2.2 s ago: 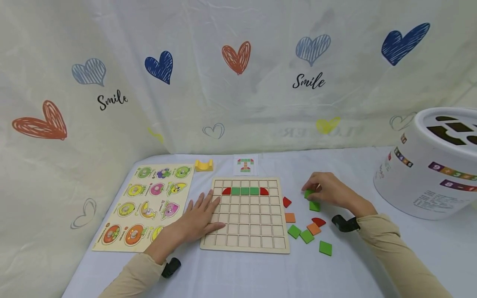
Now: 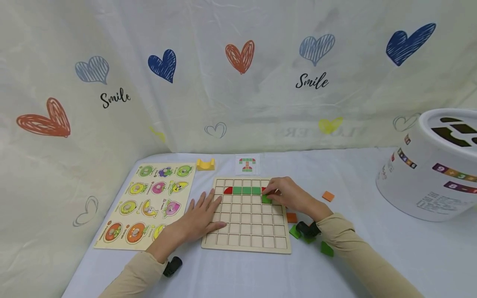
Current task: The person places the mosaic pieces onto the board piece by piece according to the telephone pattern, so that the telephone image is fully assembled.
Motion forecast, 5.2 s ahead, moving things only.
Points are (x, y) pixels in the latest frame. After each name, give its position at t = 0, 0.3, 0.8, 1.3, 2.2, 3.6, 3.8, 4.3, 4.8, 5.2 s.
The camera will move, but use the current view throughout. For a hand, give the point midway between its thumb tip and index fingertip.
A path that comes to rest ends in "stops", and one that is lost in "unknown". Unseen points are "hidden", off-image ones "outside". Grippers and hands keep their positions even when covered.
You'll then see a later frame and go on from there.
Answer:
green square tile: hidden hidden hidden hidden (316, 206) (317, 207) (318, 208) (313, 203) (263, 195) (234, 196)
right hand: (271, 198) (271, 199) (271, 199) (272, 201) (318, 210) (322, 212) (323, 212) (318, 205) (270, 196) (239, 195)

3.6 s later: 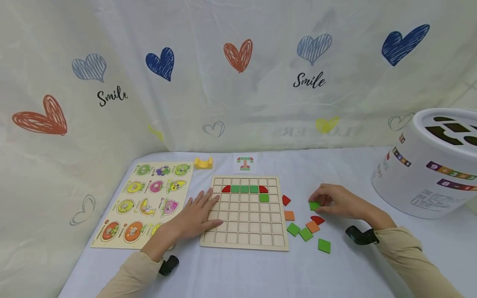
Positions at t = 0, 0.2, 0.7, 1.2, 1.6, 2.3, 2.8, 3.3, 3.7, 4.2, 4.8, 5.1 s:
green square tile: (315, 205) (315, 206) (310, 201) (261, 193) (232, 194) (226, 197) stops
right hand: (319, 209) (320, 209) (315, 203) (268, 194) (237, 194) (231, 195) (230, 195) (231, 197) (237, 199) (285, 204) (327, 198) (329, 197)

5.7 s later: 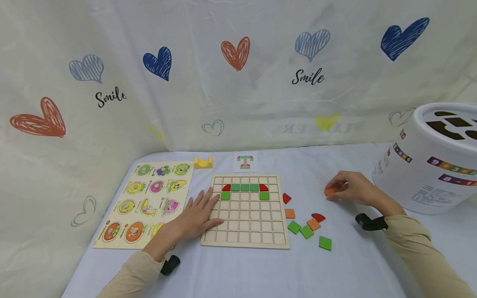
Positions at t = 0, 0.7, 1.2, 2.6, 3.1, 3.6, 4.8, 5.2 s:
orange square tile: (329, 192) (306, 190) (256, 195) (244, 196) stops
right hand: (334, 195) (311, 193) (260, 196) (248, 195) (248, 196) (258, 199) (293, 217) (295, 217)

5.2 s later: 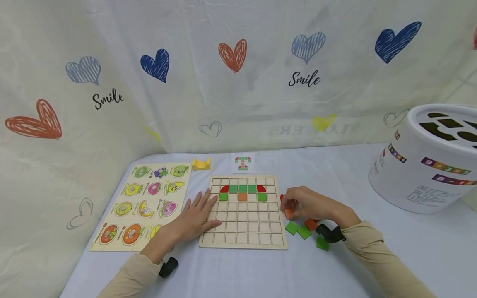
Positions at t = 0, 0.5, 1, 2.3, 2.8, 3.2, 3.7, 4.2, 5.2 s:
orange square tile: (288, 213) (290, 210) (272, 205) (242, 205) stops
right hand: (293, 218) (295, 216) (277, 210) (245, 205) (245, 206) (245, 207) (246, 208) (275, 211) (314, 229)

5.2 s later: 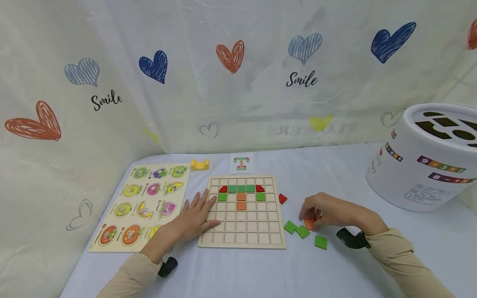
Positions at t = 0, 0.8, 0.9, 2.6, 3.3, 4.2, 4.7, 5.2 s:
orange square tile: (309, 223) (287, 209) (280, 207) (241, 216) stops
right hand: (312, 228) (292, 214) (285, 211) (244, 216) (272, 212) (321, 221) (322, 220) (318, 217)

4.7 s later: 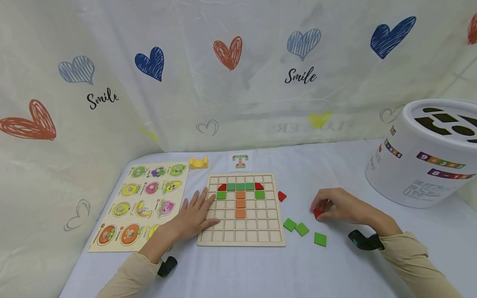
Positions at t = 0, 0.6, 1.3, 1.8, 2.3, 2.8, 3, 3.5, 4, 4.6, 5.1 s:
red quarter-circle tile: (317, 213) (311, 210) (261, 211) (252, 213) stops
right hand: (321, 218) (318, 214) (266, 212) (256, 213) (254, 214) (253, 214) (253, 214) (262, 206) (285, 191) (288, 199) (293, 203)

